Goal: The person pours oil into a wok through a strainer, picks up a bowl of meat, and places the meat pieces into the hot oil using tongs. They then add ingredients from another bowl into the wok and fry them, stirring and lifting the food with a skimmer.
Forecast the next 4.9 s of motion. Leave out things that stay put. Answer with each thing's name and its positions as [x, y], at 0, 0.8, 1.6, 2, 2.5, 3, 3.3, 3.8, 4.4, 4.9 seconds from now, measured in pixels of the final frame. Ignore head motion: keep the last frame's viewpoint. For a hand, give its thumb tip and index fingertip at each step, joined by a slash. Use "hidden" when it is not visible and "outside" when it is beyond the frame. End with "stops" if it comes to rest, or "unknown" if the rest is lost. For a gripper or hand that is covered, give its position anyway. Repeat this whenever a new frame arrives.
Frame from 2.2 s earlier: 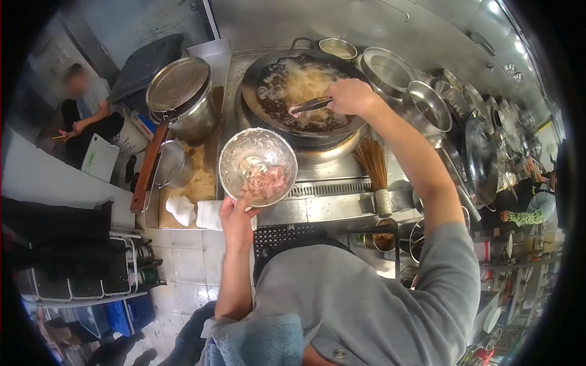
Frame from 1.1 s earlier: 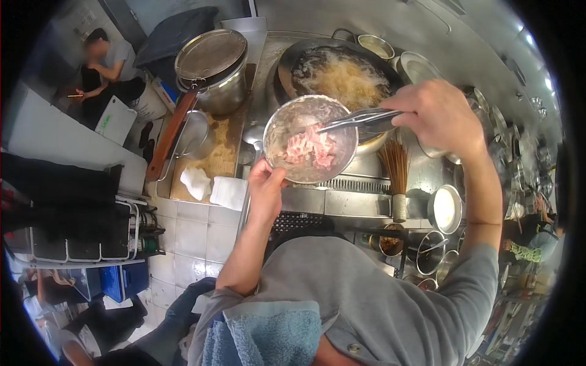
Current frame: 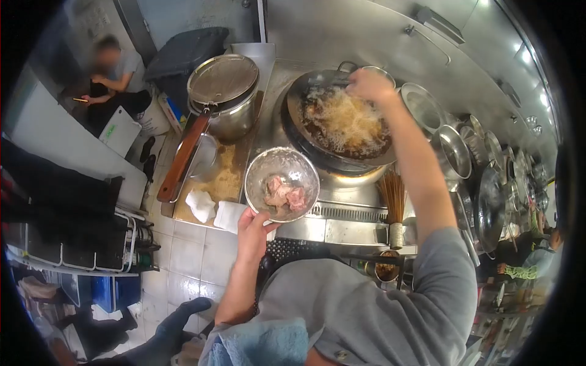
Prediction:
batter-coated steel bowl: [282, 185] [310, 172] [335, 144] [336, 137] [304, 176] [301, 184] [313, 159] [352, 159] [303, 156] [324, 156]
metal tongs: [349, 90] [361, 164] [403, 86] [404, 65] [372, 74] [373, 78] [387, 80] [398, 149] [399, 144] [387, 170]
raw meat piece: hidden [306, 176] [369, 102] [365, 84] [359, 86] hidden hidden hidden hidden hidden
raw meat piece: hidden hidden hidden hidden hidden hidden hidden [364, 149] [383, 146] hidden
left hand: [268, 211]/[268, 207] [292, 201]/[290, 200] [328, 175]/[325, 165] [330, 166]/[325, 154] [304, 211]/[290, 194] [293, 222]/[285, 201] [297, 193]/[296, 178] [328, 188]/[324, 187] [291, 192]/[289, 179] [310, 195]/[306, 197]
right hand: [353, 89]/[355, 83] [391, 168]/[384, 155] [430, 94]/[423, 81] [427, 75]/[420, 62] [389, 78]/[383, 74] [379, 80]/[380, 77] [414, 98]/[409, 81] [426, 161]/[422, 146] [415, 148]/[413, 141] [423, 174]/[417, 162]

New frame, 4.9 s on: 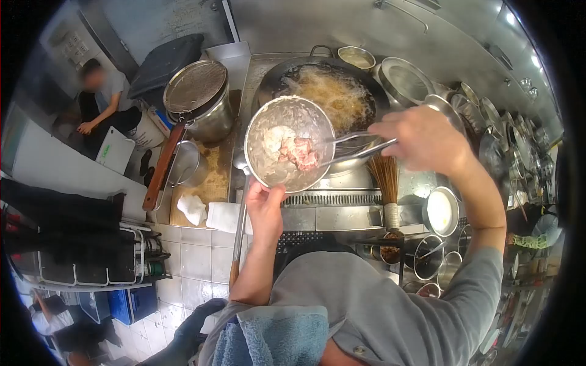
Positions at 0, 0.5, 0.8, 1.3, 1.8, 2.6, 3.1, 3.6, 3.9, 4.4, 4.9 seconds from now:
batter-coated steel bowl: [289, 144] [276, 149] [285, 150] [301, 142] [304, 137] [263, 159] [258, 149] [271, 155] [271, 153] [320, 140] [332, 130]
metal tongs: [353, 147] [355, 104] [379, 103] [367, 118] [369, 95] [372, 57] [327, 145] [314, 148] [311, 157] [348, 143] [360, 123]
raw meat piece: [309, 159] [315, 117] [361, 113] hidden hidden hidden hidden hidden hidden hidden hidden
raw meat piece: hidden hidden hidden [309, 150] [327, 113] hidden hidden hidden hidden hidden hidden
raw meat piece: hidden hidden hidden hidden [305, 150] [274, 173] [285, 157] [288, 159] [289, 159] [313, 149] [323, 133]
left hand: [280, 185]/[276, 187] [277, 183]/[273, 186] [273, 185]/[270, 183] [286, 181]/[284, 180] [291, 175]/[289, 175] [259, 199]/[256, 197] [267, 184]/[263, 186] [268, 190]/[268, 185] [272, 187]/[266, 191] [290, 180]/[291, 173] [297, 172]/[292, 174]
right hand: [395, 146]/[386, 134] [401, 107]/[393, 96] [399, 103]/[395, 99] [398, 121]/[388, 106] [409, 96]/[400, 83] [385, 65]/[389, 60] [372, 153]/[355, 125] [349, 149]/[341, 136] [348, 155]/[336, 147] [383, 148]/[376, 135] [394, 125]/[385, 114]

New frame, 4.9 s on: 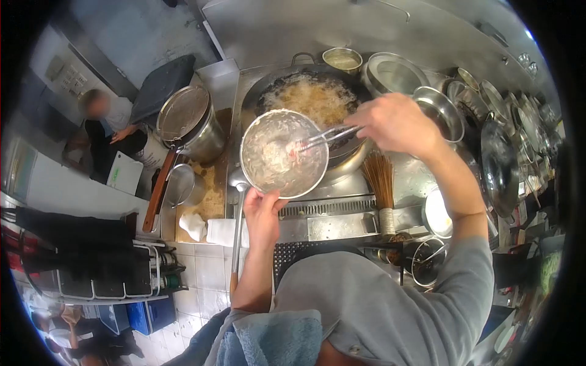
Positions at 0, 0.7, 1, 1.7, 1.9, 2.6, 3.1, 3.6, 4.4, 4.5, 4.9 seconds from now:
batter-coated steel bowl: [284, 154] [247, 184] [228, 192] [358, 351] outside outside hidden hidden hidden hidden hidden
metal tongs: [330, 135] [366, 131] [364, 132] [441, 312] outside outside [288, 295] hidden hidden hidden hidden
wooden-handled skimmer: [175, 145] [175, 145] [175, 145] [175, 145] [175, 145] [175, 145] [175, 145] [175, 145] [172, 149] [178, 144] [226, 104]
raw meat piece: [295, 149] [345, 132] [339, 138] hidden hidden hidden hidden hidden hidden hidden hidden
left hand: [275, 190]/[270, 192] [237, 220]/[230, 204] [224, 221]/[221, 204] [323, 281]/[336, 269] [347, 341]/[356, 337] outside [298, 323]/[295, 318] [170, 219]/[166, 213] [155, 188]/[159, 188] [168, 187]/[172, 184] [213, 166]/[212, 150]
right hand: [368, 132]/[357, 121] [384, 139]/[384, 132] [379, 150]/[383, 142] [417, 331]/[418, 318] outside outside [307, 355]/[335, 332] [285, 308]/[291, 289] [345, 265]/[346, 248] [346, 267]/[347, 250] [347, 269]/[352, 255]

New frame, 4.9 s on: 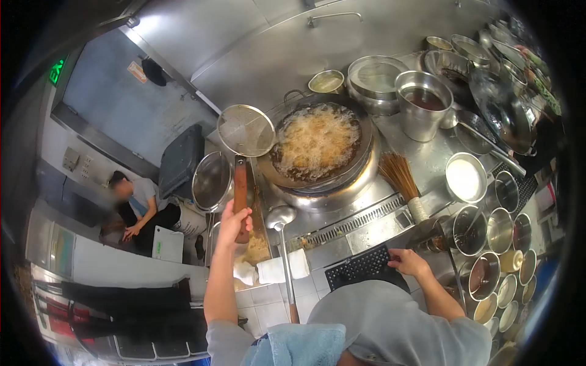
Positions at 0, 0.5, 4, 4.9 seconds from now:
wooden-handled skimmer: [241, 159] [270, 159] [291, 154] [298, 158]
left hand: [246, 211]/[242, 199] [253, 205]/[256, 190] [274, 215]/[273, 193] [279, 225]/[279, 202]

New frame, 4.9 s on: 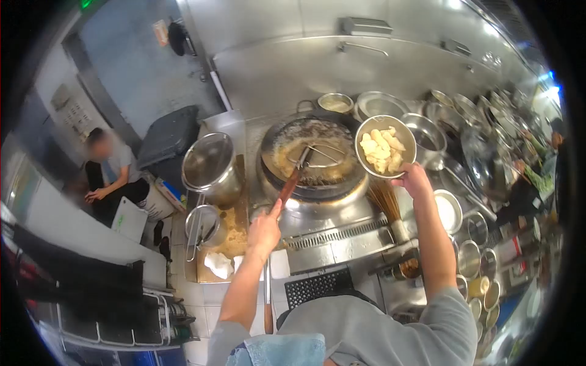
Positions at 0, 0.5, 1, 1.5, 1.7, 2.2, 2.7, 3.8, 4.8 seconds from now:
wooden-handled skimmer: [301, 164] [282, 143] [303, 167] [301, 162] [305, 162] [301, 162] [327, 169] [310, 180] [305, 183]
steel ingredient bowl: [385, 146] [398, 138] [404, 151] [374, 152] [357, 155] [353, 152] [428, 182] [435, 354] outside
pale yellow food chunks: [383, 150] [394, 142] [400, 155] [373, 155] [353, 153] [344, 173] hidden hidden hidden
left hand: [274, 222]/[279, 199] [266, 221]/[259, 194] [260, 228]/[263, 205] [264, 219]/[267, 197] [258, 215]/[264, 194] [263, 215]/[267, 192] [295, 237]/[296, 209] [299, 245]/[297, 222] [323, 247]/[320, 226]
right hand: [401, 168]/[395, 162] [410, 156]/[405, 149] [415, 170]/[411, 165] [389, 164]/[389, 152] [373, 159]/[375, 147] [372, 159]/[368, 136] [438, 205]/[447, 181] outside/[439, 363] outside

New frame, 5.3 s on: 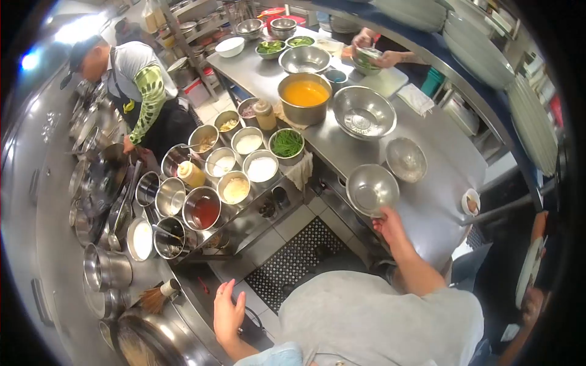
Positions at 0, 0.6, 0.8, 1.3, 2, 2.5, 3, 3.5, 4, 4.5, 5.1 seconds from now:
steel ingredient bowl: [372, 190] [376, 172] hidden hidden hidden hidden hidden hidden hidden hidden hidden
left hand: [242, 294]/[231, 282] [261, 329]/[250, 325] [272, 359]/[267, 360] outside outside outside outside outside outside outside outside
right hand: [381, 207]/[377, 207] [322, 218]/[316, 211] [263, 229]/[256, 222] outside outside [114, 331]/[114, 337] [107, 333]/[108, 342] [96, 326]/[96, 335] [104, 332]/[104, 339] [104, 328]/[104, 334] [102, 323]/[101, 330]

